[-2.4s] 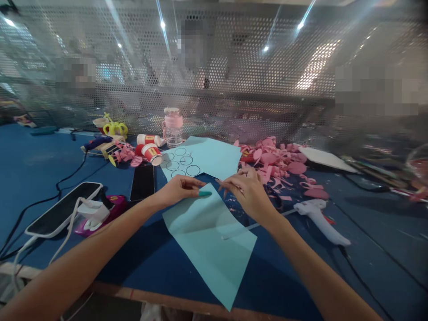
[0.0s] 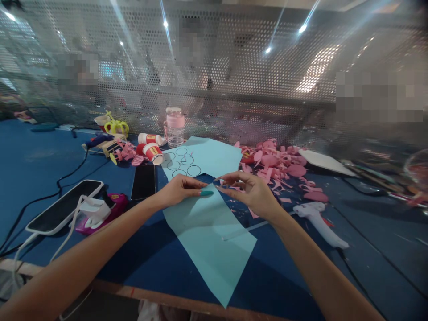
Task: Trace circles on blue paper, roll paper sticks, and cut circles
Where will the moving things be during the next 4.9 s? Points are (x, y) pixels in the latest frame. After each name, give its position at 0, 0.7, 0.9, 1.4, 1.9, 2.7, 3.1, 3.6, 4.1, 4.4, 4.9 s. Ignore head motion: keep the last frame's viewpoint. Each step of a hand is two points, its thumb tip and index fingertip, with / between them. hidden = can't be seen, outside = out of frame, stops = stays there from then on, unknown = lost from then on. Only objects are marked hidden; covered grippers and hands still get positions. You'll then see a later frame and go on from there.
plain light blue paper sheet: (211, 238) (211, 238) (211, 238) (211, 238) (210, 235) (236, 197) (250, 239) (241, 241) (241, 246) stops
left hand: (207, 195)/(210, 186) (207, 194)/(210, 185) (207, 193)/(211, 185) (206, 192)/(209, 183) (203, 185)/(204, 177) (189, 130)/(196, 147) (215, 152)/(219, 169) (221, 170)/(221, 178) (221, 181)/(218, 182) (220, 184)/(215, 183) (218, 185)/(213, 184)
right hand: (222, 189)/(221, 180) (223, 190)/(220, 180) (224, 188)/(221, 180) (227, 187)/(227, 166) (213, 200)/(211, 192) (238, 148)/(227, 134) (241, 188)/(230, 175) (232, 197)/(222, 186) (229, 201)/(224, 194) (228, 201)/(224, 197) (226, 202)/(222, 198)

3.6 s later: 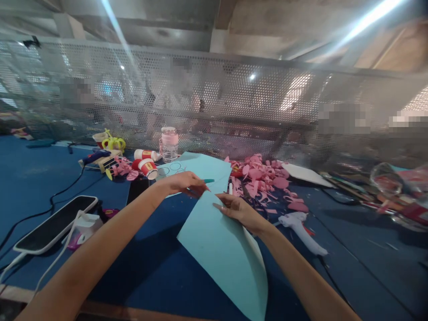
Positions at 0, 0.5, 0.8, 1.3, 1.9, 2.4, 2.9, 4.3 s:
plain light blue paper sheet: (227, 250) (227, 254) (225, 256) (225, 256) (226, 258) (225, 259) stops
left hand: (209, 183)/(209, 191) (209, 193)/(206, 195) (208, 196)/(204, 195) (207, 197)/(203, 197) (205, 200)/(201, 200) (206, 202)/(201, 200) (205, 203)/(201, 201) (203, 206)/(200, 204)
right hand: (218, 208)/(210, 198) (216, 211)/(212, 206) (215, 212)/(212, 208) (213, 213)/(211, 209) (212, 215)/(210, 211) (211, 215)/(208, 210) (211, 216)/(208, 212) (210, 218)/(210, 218)

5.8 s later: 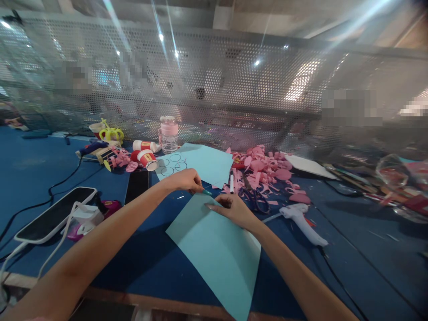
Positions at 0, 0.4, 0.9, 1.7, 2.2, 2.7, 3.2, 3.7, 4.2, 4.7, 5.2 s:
plain light blue paper sheet: (217, 250) (190, 245) (185, 236) (191, 243) (194, 252) (198, 256) (199, 252) (198, 250) (196, 253) (198, 256) (197, 258)
left hand: (204, 192)/(200, 193) (194, 191)/(192, 189) (196, 185)/(194, 186) (200, 190)/(198, 190) (201, 193)/(199, 194) (197, 195)/(203, 195) (194, 195)/(198, 193) (194, 218)/(195, 185) (196, 223)/(195, 182) (195, 224)/(196, 181) (194, 224)/(198, 186)
right hand: (209, 207)/(212, 210) (194, 203)/(200, 211) (192, 202)/(200, 210) (205, 192)/(207, 205) (211, 189)/(211, 194) (209, 191)/(207, 198) (199, 205)/(205, 202) (204, 208)/(211, 199) (201, 210)/(206, 202) (201, 210)/(203, 188) (201, 211)/(201, 191)

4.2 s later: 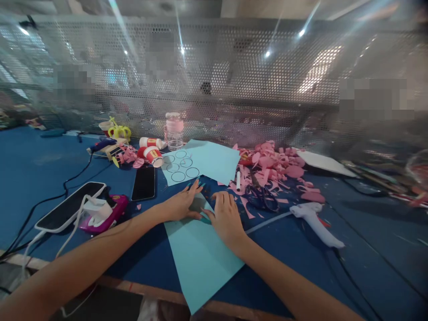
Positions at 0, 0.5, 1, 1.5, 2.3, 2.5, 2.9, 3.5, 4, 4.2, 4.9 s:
left hand: (201, 220)/(200, 179) (200, 221)/(201, 178) (200, 220)/(204, 183) (199, 218)/(199, 180) (200, 214)/(203, 183) (199, 215)/(204, 183) (200, 216)/(204, 182) (200, 209)/(202, 183) stops
right hand: (206, 207)/(211, 199) (207, 207)/(209, 185) stops

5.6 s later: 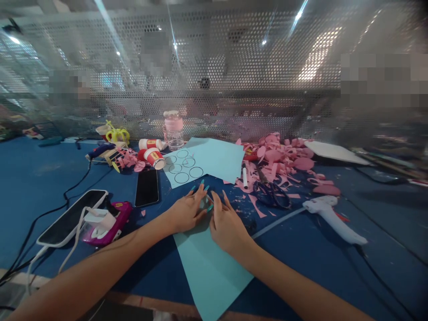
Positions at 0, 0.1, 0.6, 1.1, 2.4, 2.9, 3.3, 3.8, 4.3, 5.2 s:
plain light blue paper sheet: (211, 262) (211, 262) (211, 264) (211, 261) (211, 260) (211, 261) (207, 236) (204, 228) (201, 235) (205, 239)
left hand: (206, 211)/(208, 185) (206, 212)/(208, 187) (207, 216)/(208, 187) (207, 218)/(209, 189) (199, 203)/(204, 181) (199, 204)/(206, 183) (197, 192)/(198, 172) (193, 193)/(195, 173) (207, 223)/(210, 196) (207, 213)/(202, 179)
right hand: (214, 215)/(209, 191) (215, 215)/(211, 190) (216, 216)/(212, 189) (216, 218)/(216, 187) (208, 219)/(213, 185) (210, 218)/(215, 188) (190, 221)/(204, 197) (233, 220)/(231, 198) (239, 223)/(236, 196) (207, 202)/(203, 178)

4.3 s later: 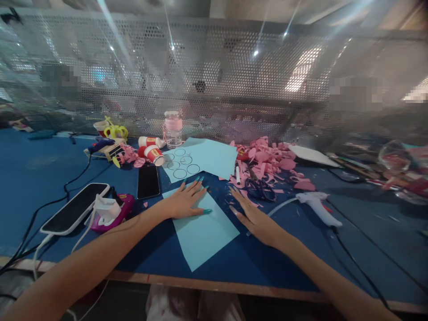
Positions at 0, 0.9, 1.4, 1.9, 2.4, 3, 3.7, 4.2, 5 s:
left hand: (206, 212)/(207, 190) (205, 204)/(201, 175) (205, 205)/(201, 174) (203, 205)/(200, 173) (201, 205)/(198, 174) (201, 204)/(198, 173) (201, 205)/(199, 176) (203, 204)/(199, 171) (199, 205)/(201, 177)
right hand: (234, 211)/(231, 189) (205, 195)/(201, 174) (205, 195)/(201, 174) (204, 195)/(202, 172) (204, 196)/(200, 174) (204, 196)/(202, 171) (204, 197)/(203, 173) (203, 194)/(204, 170) (203, 195)/(201, 175)

